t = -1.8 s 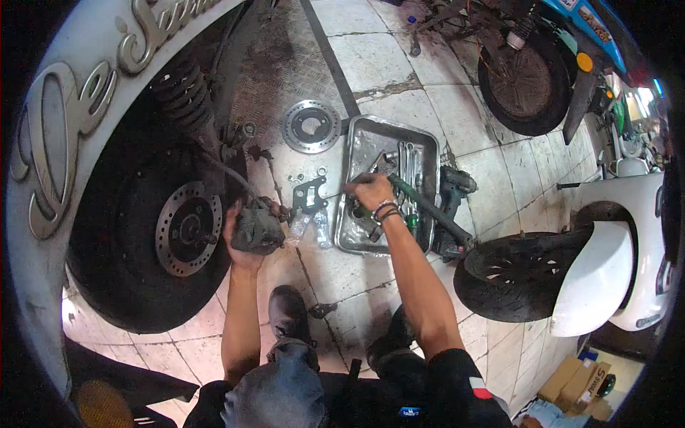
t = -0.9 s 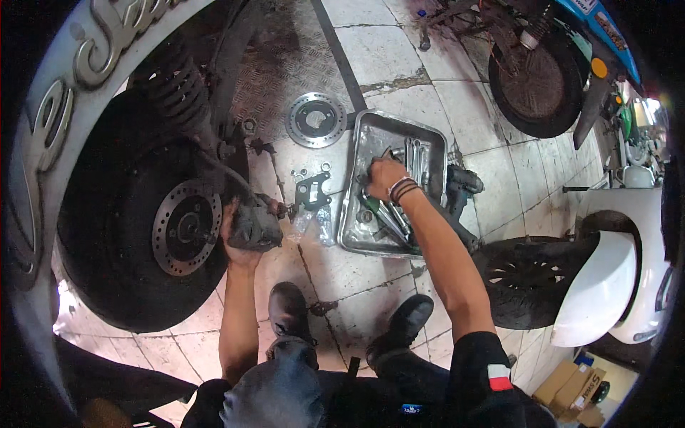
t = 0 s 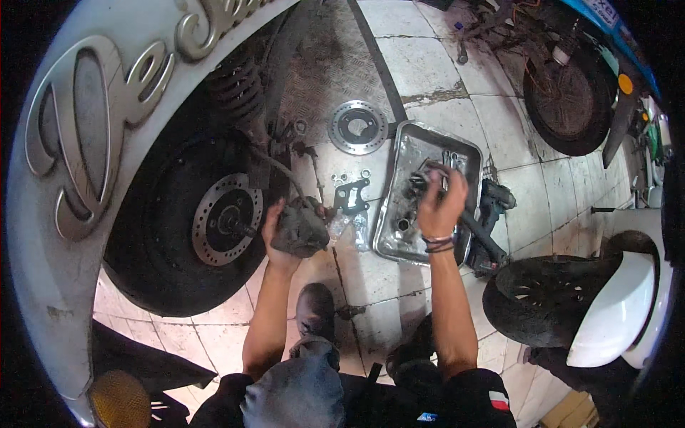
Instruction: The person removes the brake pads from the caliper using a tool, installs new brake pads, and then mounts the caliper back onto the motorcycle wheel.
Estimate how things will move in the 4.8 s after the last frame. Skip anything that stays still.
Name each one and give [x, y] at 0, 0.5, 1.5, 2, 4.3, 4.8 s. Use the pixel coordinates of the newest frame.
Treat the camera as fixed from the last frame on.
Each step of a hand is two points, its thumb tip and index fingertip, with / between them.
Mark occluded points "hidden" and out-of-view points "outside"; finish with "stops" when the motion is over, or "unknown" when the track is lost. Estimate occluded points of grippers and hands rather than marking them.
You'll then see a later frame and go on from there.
grey brake caliper: [299, 230] [340, 243] [342, 234] [339, 229] [301, 208] [326, 216]
long silver hex key: [437, 168] [388, 236] [368, 248] [353, 289] hidden hidden
left hand: [273, 202]/[304, 197] [292, 224]/[350, 206] [309, 216]/[348, 198] [297, 208]/[342, 197] [282, 181]/[295, 188] [313, 175]/[312, 196]
right hand: [436, 172]/[442, 164] [392, 248]/[397, 236] [370, 256]/[381, 255] [368, 245]/[353, 265] [338, 238]/[336, 221] [360, 298]/[365, 293]

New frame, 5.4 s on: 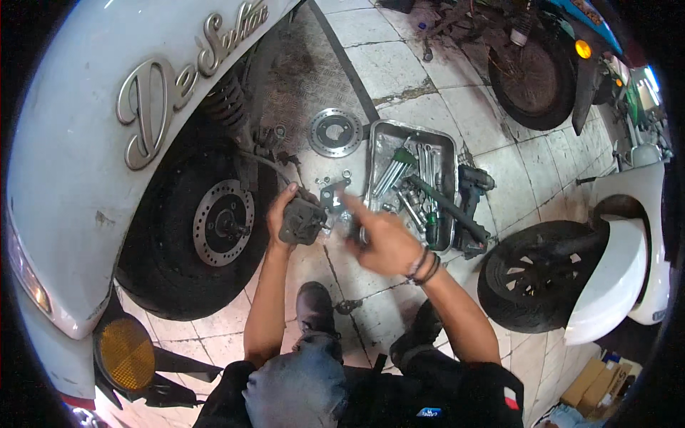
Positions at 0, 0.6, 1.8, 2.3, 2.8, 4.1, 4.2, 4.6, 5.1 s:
grey brake caliper: [303, 220] [305, 216] [303, 214] [299, 217] [314, 215] [324, 223] [323, 224] [322, 228] [301, 231]
long silver hex key: [330, 228] hidden [349, 237] [347, 214] [350, 247] [331, 240] [331, 241] [331, 234] [337, 230]
left hand: [288, 180]/[305, 191] [292, 178]/[308, 190] [290, 179]/[303, 189] [284, 181]/[301, 189] [294, 181]/[311, 187] [306, 191]/[321, 192] [302, 195]/[320, 194] [303, 192]/[318, 188] [292, 204]/[308, 207]
right hand: [349, 238]/[344, 198] [358, 257]/[340, 241] [351, 251]/[358, 250] [368, 229]/[364, 221] [357, 220]/[362, 207] [327, 243]/[323, 274] [328, 243]/[329, 276] [329, 236]/[334, 268] [340, 242]/[356, 232]

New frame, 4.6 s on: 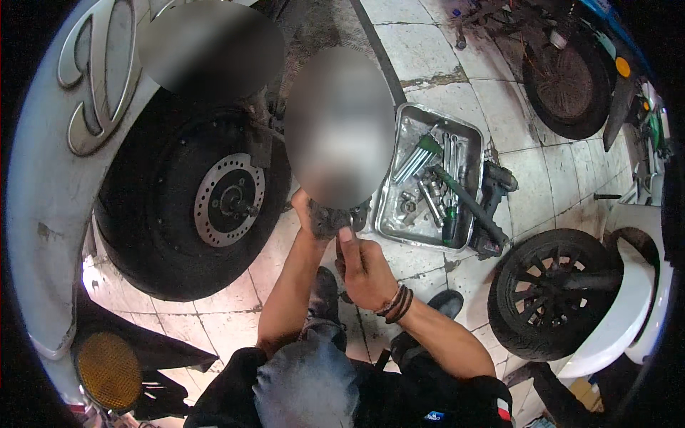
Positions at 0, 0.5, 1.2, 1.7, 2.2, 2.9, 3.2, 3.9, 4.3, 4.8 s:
grey brake caliper: [337, 217] [313, 218] [328, 198] [322, 198] [323, 196] [324, 195] [323, 193] [316, 189] [315, 195] [318, 201]
long silver hex key: [347, 226] [353, 221] [375, 188] [360, 200] [351, 210] [337, 225] [311, 187] [349, 231] [348, 251] hidden
left hand: [319, 175]/[337, 172] [307, 187]/[323, 192] [324, 163]/[337, 164] [315, 162]/[331, 168] [315, 163]/[327, 168] [316, 161]/[331, 165] [319, 159]/[331, 162] [307, 160]/[320, 160] [305, 164]/[316, 166] [307, 168]/[320, 170]
right hand: [345, 228]/[346, 262] [356, 235]/[373, 225] [377, 223]/[379, 192] [370, 231]/[365, 182] [360, 262]/[345, 223] [367, 239]/[353, 203] [339, 203]/[353, 197] [354, 237]/[352, 247] [348, 250]/[358, 251] [339, 237]/[353, 234]

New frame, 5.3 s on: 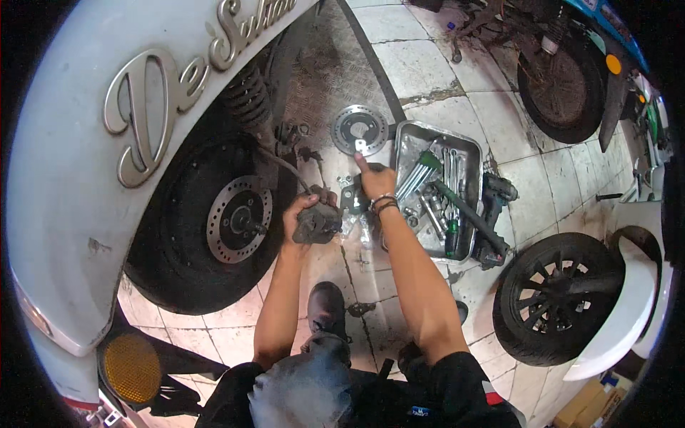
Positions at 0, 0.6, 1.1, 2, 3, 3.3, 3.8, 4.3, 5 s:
grey brake caliper: [318, 223] [324, 239] [348, 223] [349, 209] [344, 228] [349, 234] [357, 205] [355, 205] [367, 192]
long silver hex key: hidden hidden hidden hidden hidden hidden [349, 271] [365, 262] [386, 218]
left hand: [307, 192]/[321, 195] [285, 222]/[312, 206] [302, 205]/[339, 195] [315, 204]/[335, 180] [310, 205]/[344, 194] [317, 203]/[378, 212] [320, 180]/[367, 176] [320, 180]/[363, 176] [326, 170]/[367, 161]
right hand: [357, 155]/[364, 166] [344, 238]/[347, 223] [381, 228]/[376, 210] [374, 232]/[381, 214] [377, 251]/[383, 245] [363, 265]/[371, 263] [352, 272]/[356, 261] [369, 258]/[370, 255] [487, 221]/[456, 238]

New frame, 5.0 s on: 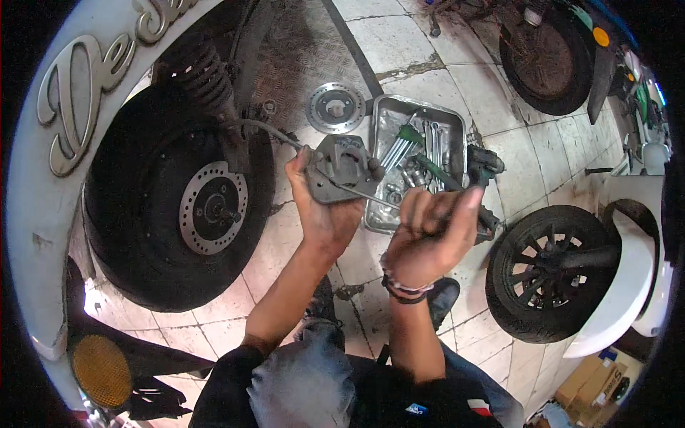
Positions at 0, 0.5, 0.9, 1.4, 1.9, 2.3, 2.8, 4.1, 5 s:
grey brake caliper: [341, 168] [340, 162] [336, 163] [326, 200] [335, 189] [331, 189] [333, 182] [321, 170] [326, 156]
long silver hex key: [361, 194] [372, 201] [396, 196] [393, 236] [414, 242] [431, 215] [420, 192] hidden [354, 219]
left hand: [296, 148]/[339, 135] [291, 147]/[344, 134] [290, 142]/[337, 130] [269, 181]/[365, 173] [277, 179]/[372, 146] [282, 172]/[363, 154] [288, 161]/[355, 147] [273, 159]/[313, 138] [284, 150]/[334, 130]
right hand: [473, 191]/[440, 212] [387, 214]/[382, 194] [423, 230]/[408, 208] [400, 237]/[387, 241] [368, 220]/[384, 199] [363, 212]/[367, 205] [365, 196]/[368, 194] [354, 122]/[355, 131] [345, 179]/[347, 143]

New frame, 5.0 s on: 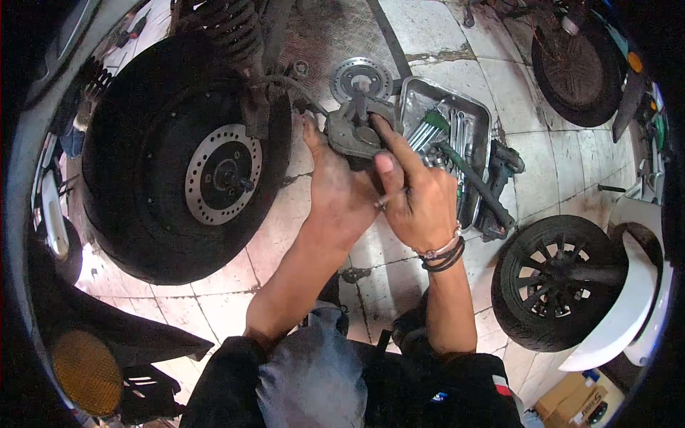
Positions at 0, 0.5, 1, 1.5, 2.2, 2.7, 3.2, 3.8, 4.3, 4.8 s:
grey brake caliper: [360, 128] [356, 126] [310, 180] [308, 191] [285, 172] [294, 151] [294, 151] [294, 151] [294, 151] hidden
long silver hex key: [383, 201] [372, 177] [355, 239] hidden hidden hidden hidden hidden hidden hidden
new brake pad in clear plastic bag: hidden hidden [347, 186] [352, 186] [359, 185] [345, 186] [354, 186] [357, 210] [365, 206] [365, 205]
left hand: [311, 118]/[368, 103] [306, 118]/[361, 108] [278, 142]/[314, 145] [275, 149]/[307, 147] [269, 157]/[283, 141] [345, 197]/[334, 176] [343, 183]/[342, 176] [342, 187]/[344, 196] [352, 186]/[348, 197] [355, 168]/[353, 176]
right hand: [378, 156]/[384, 117] [374, 156]/[377, 126] [354, 239]/[366, 239] [333, 191]/[333, 177] [348, 187]/[357, 172] [350, 192]/[352, 193] [355, 196]/[357, 189] [363, 199]/[359, 199] [374, 190]/[376, 189] [361, 220]/[358, 208]

